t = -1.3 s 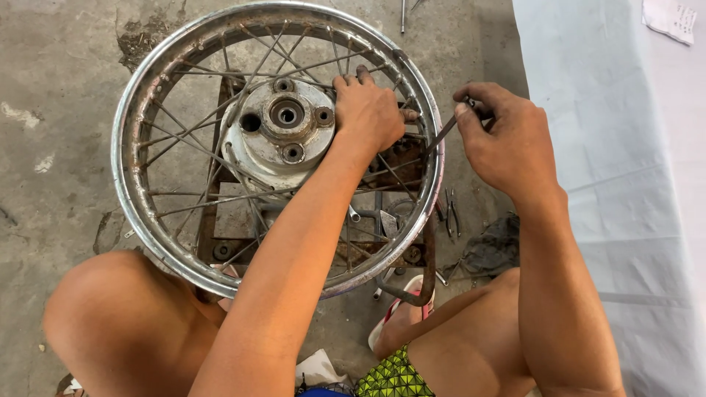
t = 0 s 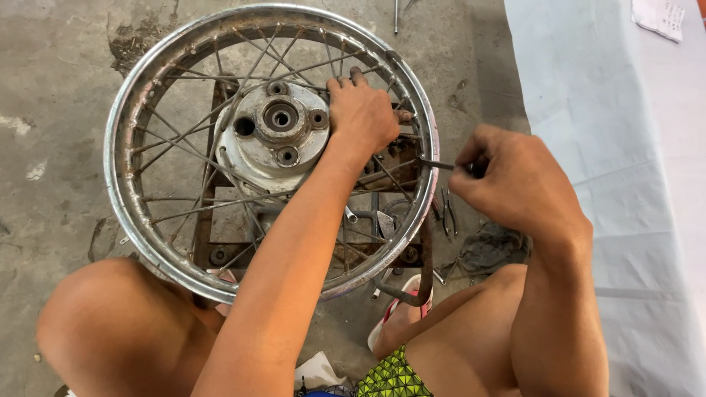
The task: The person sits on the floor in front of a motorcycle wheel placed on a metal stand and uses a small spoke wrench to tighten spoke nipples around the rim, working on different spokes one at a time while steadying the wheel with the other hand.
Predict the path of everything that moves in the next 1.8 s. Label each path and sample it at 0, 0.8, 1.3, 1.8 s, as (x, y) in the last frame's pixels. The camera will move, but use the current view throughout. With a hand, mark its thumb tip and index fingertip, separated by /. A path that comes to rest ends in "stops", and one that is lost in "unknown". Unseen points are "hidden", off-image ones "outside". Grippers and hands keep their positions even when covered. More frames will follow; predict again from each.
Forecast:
dark metal spoke wrench: (448, 167) (438, 122) (425, 116) (416, 122)
left hand: (408, 112)/(368, 105) (409, 111)/(370, 102) (397, 118)/(370, 109) (383, 114)/(364, 112)
right hand: (461, 182)/(463, 171) (459, 100)/(454, 93) (433, 73)/(421, 81) (416, 78)/(416, 71)

